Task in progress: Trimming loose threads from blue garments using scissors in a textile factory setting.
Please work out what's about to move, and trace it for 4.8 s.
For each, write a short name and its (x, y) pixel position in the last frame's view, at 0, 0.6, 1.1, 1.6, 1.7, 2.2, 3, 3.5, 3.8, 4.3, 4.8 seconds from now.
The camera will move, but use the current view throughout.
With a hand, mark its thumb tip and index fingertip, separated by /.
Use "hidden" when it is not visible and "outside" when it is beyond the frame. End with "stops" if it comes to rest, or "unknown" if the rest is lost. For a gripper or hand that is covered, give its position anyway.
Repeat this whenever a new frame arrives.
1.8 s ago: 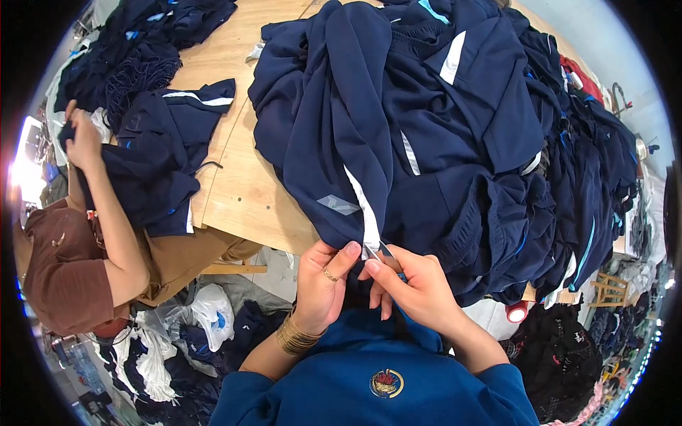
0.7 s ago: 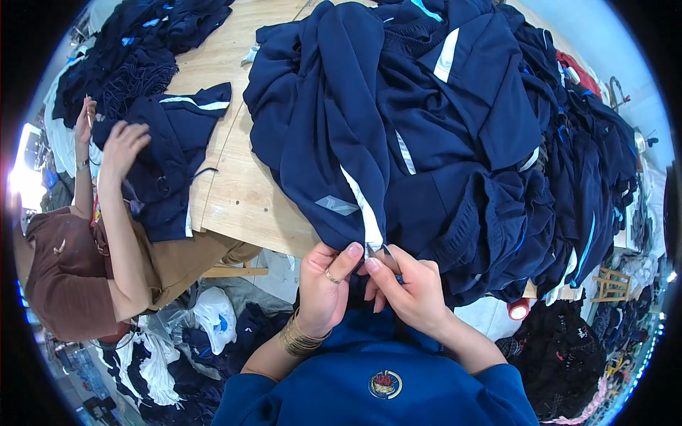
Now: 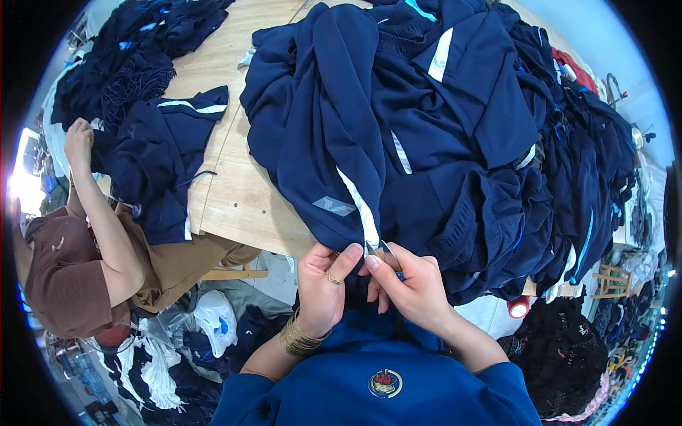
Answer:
blue-handled thread snips: (389, 262) (391, 263) (392, 263) (394, 262) (395, 261) (407, 272) (402, 269) (398, 267) (400, 273) (398, 267) (397, 268)
navy shorts with white stripe: (341, 166) (341, 166) (342, 167) (343, 168) (345, 166) (342, 160) (347, 152) (336, 160) (347, 163) stops
left hand: (354, 247)/(358, 235) (355, 247)/(360, 237) (358, 251)/(361, 239) (361, 252)/(363, 240) (363, 250)/(364, 238) (381, 241)/(389, 242) (396, 225)/(402, 232) (359, 241)/(368, 241) (360, 247)/(367, 248) (360, 248)/(372, 245) (357, 248)/(366, 241)

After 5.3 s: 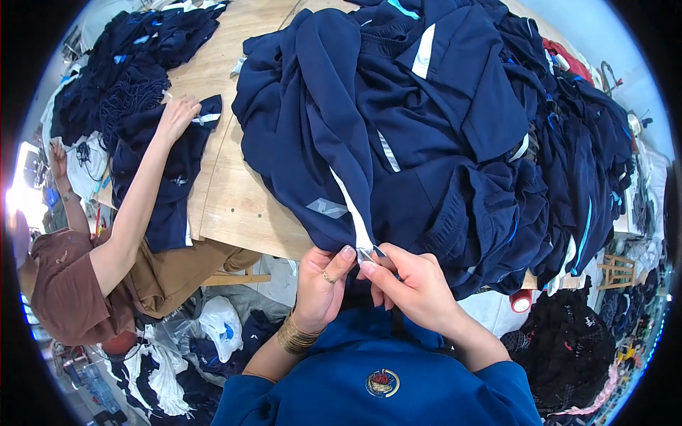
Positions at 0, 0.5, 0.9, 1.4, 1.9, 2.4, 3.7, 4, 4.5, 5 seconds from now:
blue-handled thread snips: (386, 264) (387, 265) (388, 266) (388, 265) (389, 263) (389, 265) (385, 259) (385, 258) (396, 262) (413, 256)
right hand: (368, 265)/(371, 276) (369, 267)/(373, 274) (369, 269)/(372, 276) (369, 266)/(373, 275) (369, 264)/(373, 268) (372, 263)/(370, 272) (376, 265)/(382, 264) (377, 262)/(385, 264) (377, 267)/(382, 263) (392, 258)/(391, 244)

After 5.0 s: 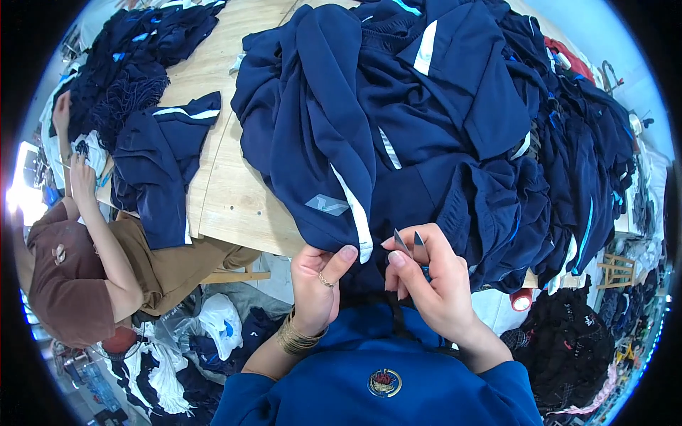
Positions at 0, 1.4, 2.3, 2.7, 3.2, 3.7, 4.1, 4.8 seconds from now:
blue-handled thread snips: (416, 256) (383, 263) (382, 260) (383, 256) (385, 256) (387, 255) (389, 255) (396, 245)
right hand: (395, 257)/(393, 243) (371, 270)/(372, 258) (368, 264)/(372, 253) (368, 260)/(374, 251) (370, 261)/(375, 252) (375, 260)/(380, 254) (373, 259)/(377, 252) (374, 248)/(382, 233)

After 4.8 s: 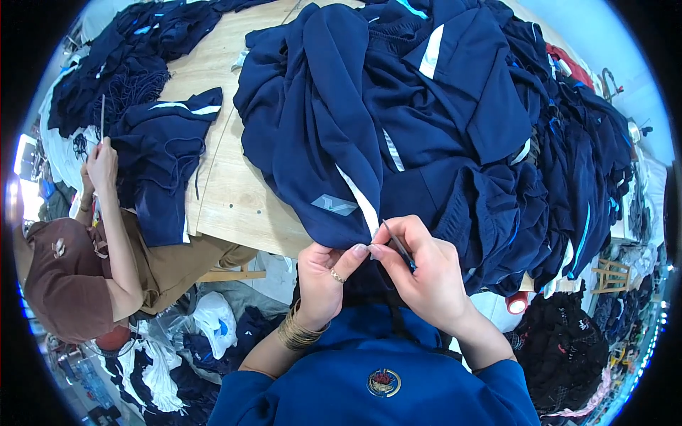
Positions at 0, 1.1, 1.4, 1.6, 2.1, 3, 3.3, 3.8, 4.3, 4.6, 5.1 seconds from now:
blue-handled thread snips: (400, 247) (391, 256) (385, 253) (383, 255) (449, 235) (396, 256) (389, 262) (400, 263) (400, 249) (393, 262) (421, 242)
right hand: (377, 250)/(386, 235) (380, 252)/(386, 236) (380, 250)/(385, 234) (379, 253)/(384, 237) (417, 226)/(412, 228) (376, 259)/(374, 257) (369, 266)/(368, 270) (373, 265)/(377, 256) (373, 247)/(381, 232) (375, 250)/(382, 235) (385, 242)/(390, 226)

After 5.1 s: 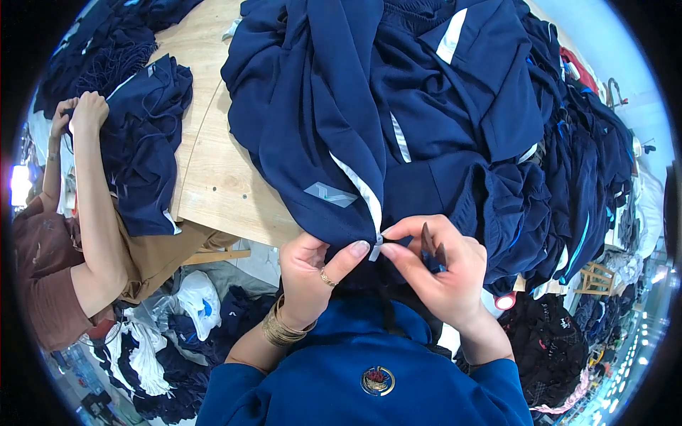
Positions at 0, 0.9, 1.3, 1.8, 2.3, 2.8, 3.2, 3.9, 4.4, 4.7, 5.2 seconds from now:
blue-handled thread snips: (430, 249) (421, 254) (409, 244) (437, 217) (424, 260) (429, 237) (412, 249) (416, 252) (436, 252) (414, 264) (392, 253)
left hand: (362, 248)/(357, 227) (364, 245)/(365, 229) (367, 241)/(362, 228) (361, 239)/(358, 227) (351, 240)/(354, 218) (353, 241)/(355, 221) (353, 244)/(355, 223) stops
right hand: (390, 246)/(397, 229) (383, 242)/(388, 229) (394, 244)/(393, 227) (405, 215)/(408, 210) (381, 252)/(387, 234) (395, 237)/(399, 228) (377, 243)/(383, 229) (377, 247)/(386, 230) (397, 253)/(403, 231) (381, 275)/(396, 240) (379, 265)/(397, 245)

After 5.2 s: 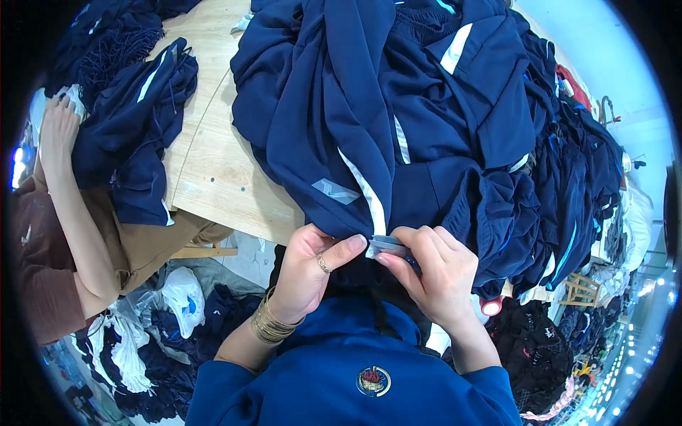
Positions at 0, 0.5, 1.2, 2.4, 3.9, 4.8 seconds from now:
blue-handled thread snips: (392, 247) (389, 247) (409, 262) (389, 265) stops
left hand: (355, 241)/(363, 219) (352, 240)/(362, 219) (352, 238)/(347, 208) (357, 237)/(314, 178) (360, 242)/(315, 179) (359, 240)/(322, 181)
right hand: (379, 259)/(398, 239) (379, 257)/(396, 238) (386, 268)/(394, 265) (367, 257)/(372, 267) stops

